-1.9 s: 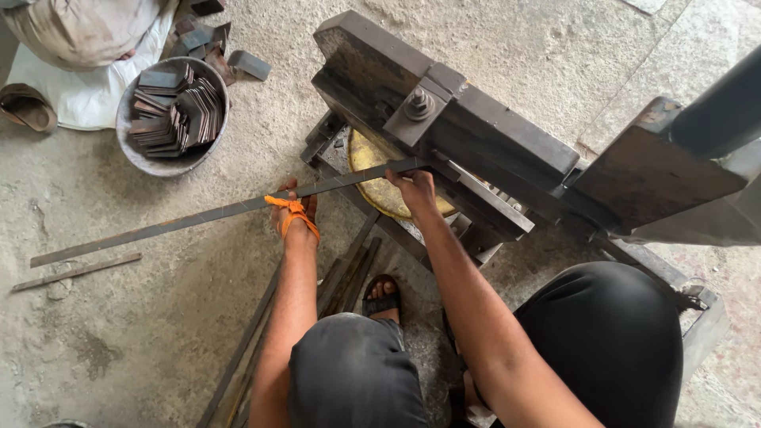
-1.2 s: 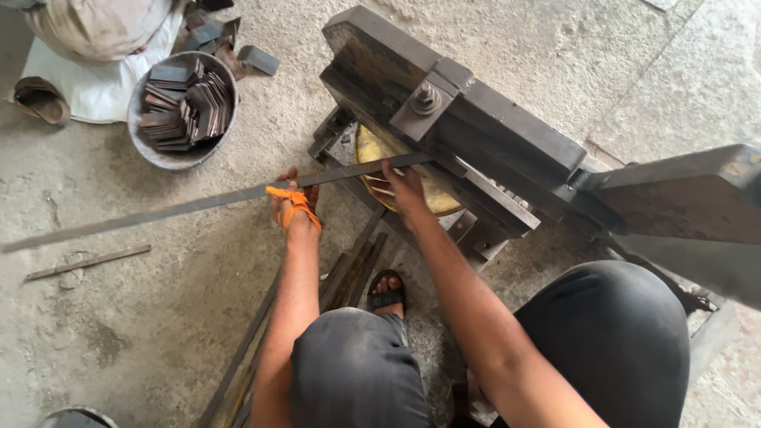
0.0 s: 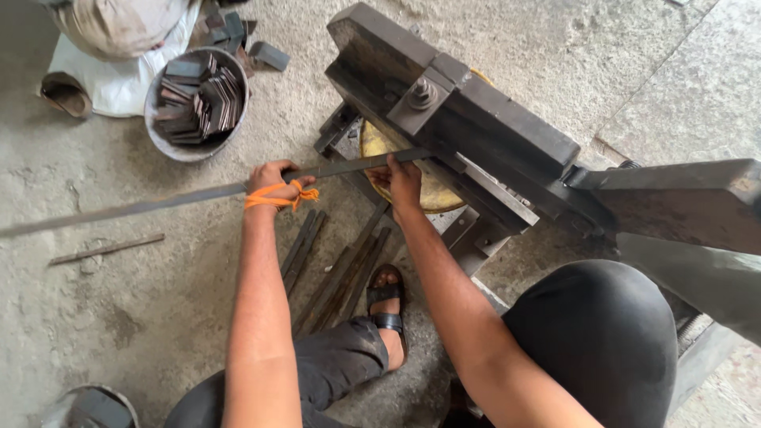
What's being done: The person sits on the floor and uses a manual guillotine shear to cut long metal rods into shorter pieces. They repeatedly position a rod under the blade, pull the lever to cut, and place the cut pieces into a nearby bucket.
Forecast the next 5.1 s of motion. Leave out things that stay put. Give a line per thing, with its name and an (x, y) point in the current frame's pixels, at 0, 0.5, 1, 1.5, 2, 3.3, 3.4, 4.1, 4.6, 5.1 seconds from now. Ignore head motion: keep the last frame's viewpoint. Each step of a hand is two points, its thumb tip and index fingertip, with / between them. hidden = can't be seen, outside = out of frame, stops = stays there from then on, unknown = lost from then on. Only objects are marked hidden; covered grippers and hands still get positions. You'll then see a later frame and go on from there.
long flat metal bar: (224, 191) (208, 201) (216, 209) (271, 282) (327, 293) (336, 303) (341, 297) (337, 301) (335, 292) (335, 295)
left hand: (322, 179)/(301, 167) (305, 186)/(283, 179) (295, 194)/(264, 194) (320, 257)/(296, 252) (354, 281)/(330, 275) (357, 288)/(333, 289) (361, 288)/(336, 288) (357, 290)/(332, 293) (354, 279)/(329, 280) (357, 281)/(332, 286)
right hand: (391, 150)/(381, 157) (389, 156)/(379, 163) (390, 159)/(380, 165) (403, 187)/(396, 194) (440, 185)/(430, 188) (414, 179)/(408, 180) (425, 180)/(415, 182) (411, 183)/(404, 178) (414, 170)/(420, 191) (411, 176)/(407, 190)

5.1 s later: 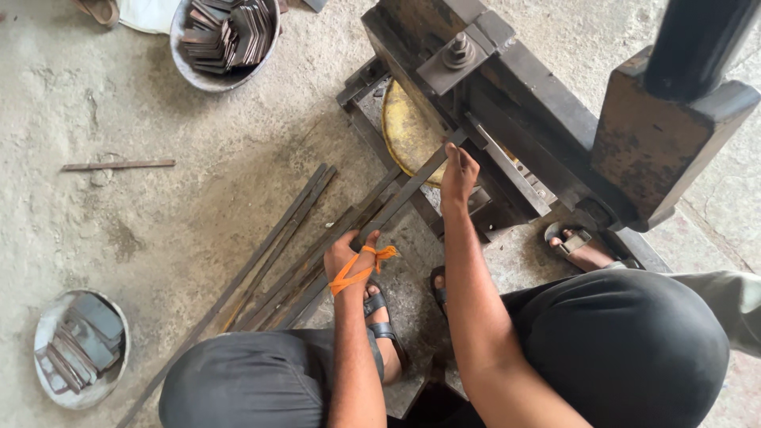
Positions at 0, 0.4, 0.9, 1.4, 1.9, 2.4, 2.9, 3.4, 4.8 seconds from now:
long flat metal bar: (357, 241) (355, 243) (356, 237) (354, 233) (356, 229) (349, 232) (337, 238) (340, 236) (298, 108)
left hand: (381, 232)/(355, 233) (381, 233)/(354, 233) (380, 232)/(353, 233) (377, 224)/(352, 224) (389, 211)/(366, 211) (388, 211)/(367, 206) (385, 210)/(362, 205) (385, 209)/(366, 204) (383, 130)/(376, 124)
right hand: (452, 144)/(445, 158) (451, 147)/(444, 141) (454, 138)/(448, 137) (452, 132)/(445, 146) (450, 131)/(442, 146) (448, 134)/(442, 152) (440, 136)/(431, 148) (424, 149)/(421, 157) (445, 130)/(436, 131)

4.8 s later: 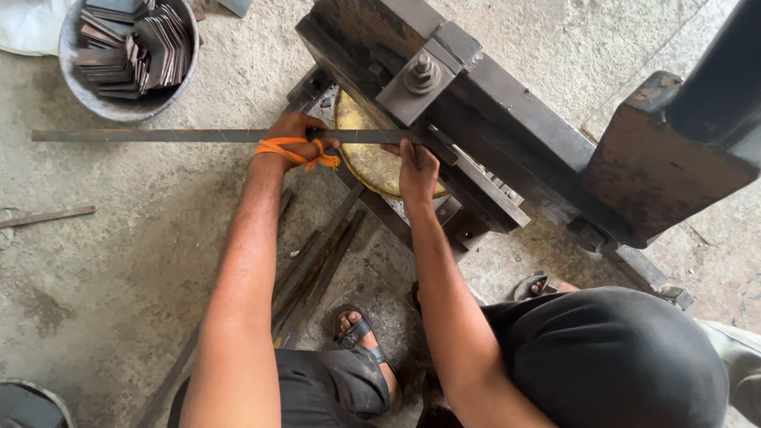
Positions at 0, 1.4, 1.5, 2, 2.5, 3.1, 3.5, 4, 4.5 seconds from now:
long flat metal bar: (238, 136) (227, 151) (223, 149) (223, 147) (192, 138) (197, 143) (195, 145) (274, 224) (323, 272)
left hand: (339, 147)/(329, 140) (334, 156)/(316, 143) (332, 152)/(313, 141) (318, 153)/(291, 138) (313, 148)/(283, 133) (296, 148)/(268, 141) (292, 149)/(263, 141) (318, 209)/(293, 216) (349, 255)/(325, 251)
right hand: (404, 140)/(394, 141) (399, 140)/(389, 145) (396, 137)/(384, 142) (397, 137)/(387, 140) (391, 136)/(384, 137) (374, 136)/(370, 141) (374, 136)/(368, 140) (384, 160)/(379, 166) (406, 179)/(399, 180)

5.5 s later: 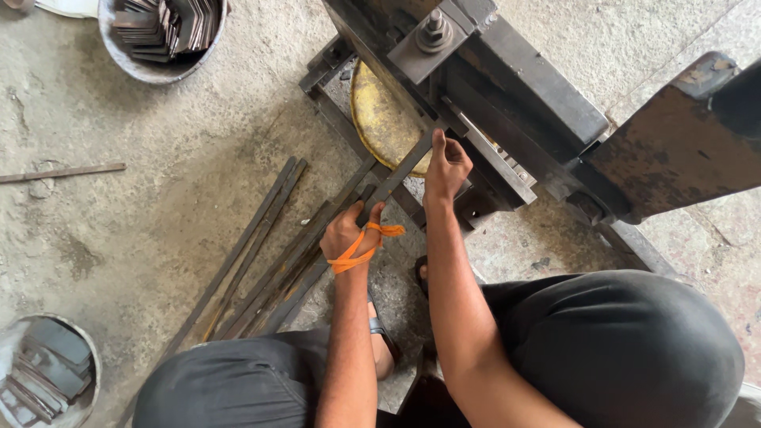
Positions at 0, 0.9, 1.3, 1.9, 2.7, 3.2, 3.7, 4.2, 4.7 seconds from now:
long flat metal bar: (351, 226) (341, 229) (342, 231) (339, 230) (339, 231) (304, 184) (261, 120) (261, 116) (260, 125)
left hand: (383, 205)/(359, 205) (379, 200)/(353, 202) (381, 200)/(356, 202) (379, 200)/(356, 200) (372, 215)/(344, 221) (351, 183)/(326, 184) (330, 137)/(299, 126) stops
right hand: (439, 133)/(433, 143) (426, 139)/(421, 144) (410, 152)/(408, 153) (413, 149)/(408, 151) (409, 151)/(406, 152) (415, 152)/(412, 150) (423, 127)/(420, 127) (424, 117)/(421, 128) (422, 114)/(417, 123)

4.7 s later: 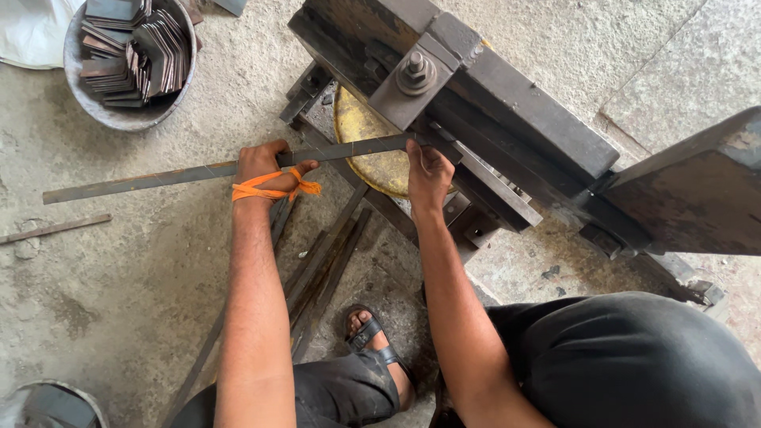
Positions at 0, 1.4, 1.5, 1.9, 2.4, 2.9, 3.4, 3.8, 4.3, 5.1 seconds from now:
long flat metal bar: (244, 168) (311, 214) (316, 229) (342, 267) (347, 259) (344, 256) (345, 254) (345, 256) stops
left hand: (318, 168)/(288, 162) (335, 216)/(314, 210) (335, 232)/(310, 225) (344, 281)/(317, 280) (346, 277)/(322, 269) (352, 264)/(331, 255) (351, 266)/(327, 257) (351, 267)/(329, 259) (354, 268)/(331, 261) (359, 270)/(336, 261)
right hand: (411, 137)/(407, 146) (405, 160)/(405, 162) (409, 166)/(410, 168) (430, 165)/(434, 168) (431, 164)/(431, 170) (428, 156)/(422, 157) (425, 153)/(420, 155) (425, 152)/(420, 155) (425, 151)/(419, 155) (419, 158)/(415, 164)

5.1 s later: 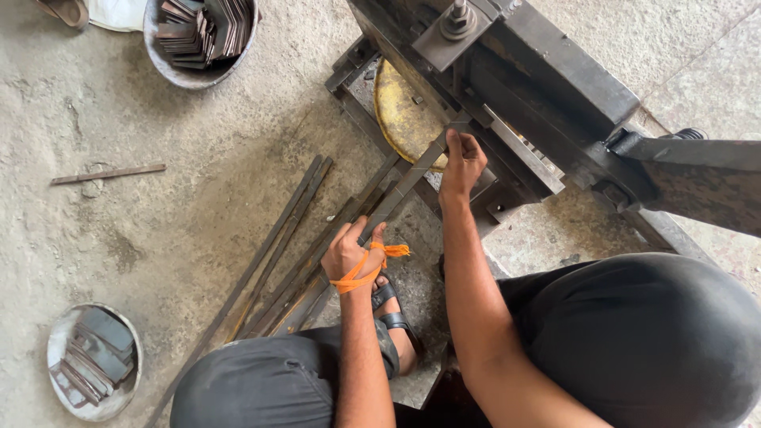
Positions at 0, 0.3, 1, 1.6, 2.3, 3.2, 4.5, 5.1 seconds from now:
long flat metal bar: (377, 218) (375, 221) (346, 168) (317, 111) (320, 122) (317, 122) (328, 141) (360, 186)
left hand: (384, 225)/(363, 217) (384, 226)/(363, 219) (359, 177)/(344, 166) (359, 127)/(337, 110) (365, 133)/(342, 124) (363, 130)/(339, 120) (312, 159)/(302, 149) (357, 201)/(334, 199)
right hand: (452, 131)/(448, 137) (451, 131)/(446, 138) (457, 142)/(453, 150) (455, 127)/(459, 124) (456, 117)/(455, 117) (454, 114)/(453, 113) (418, 122)/(416, 124) (456, 142)/(452, 147)

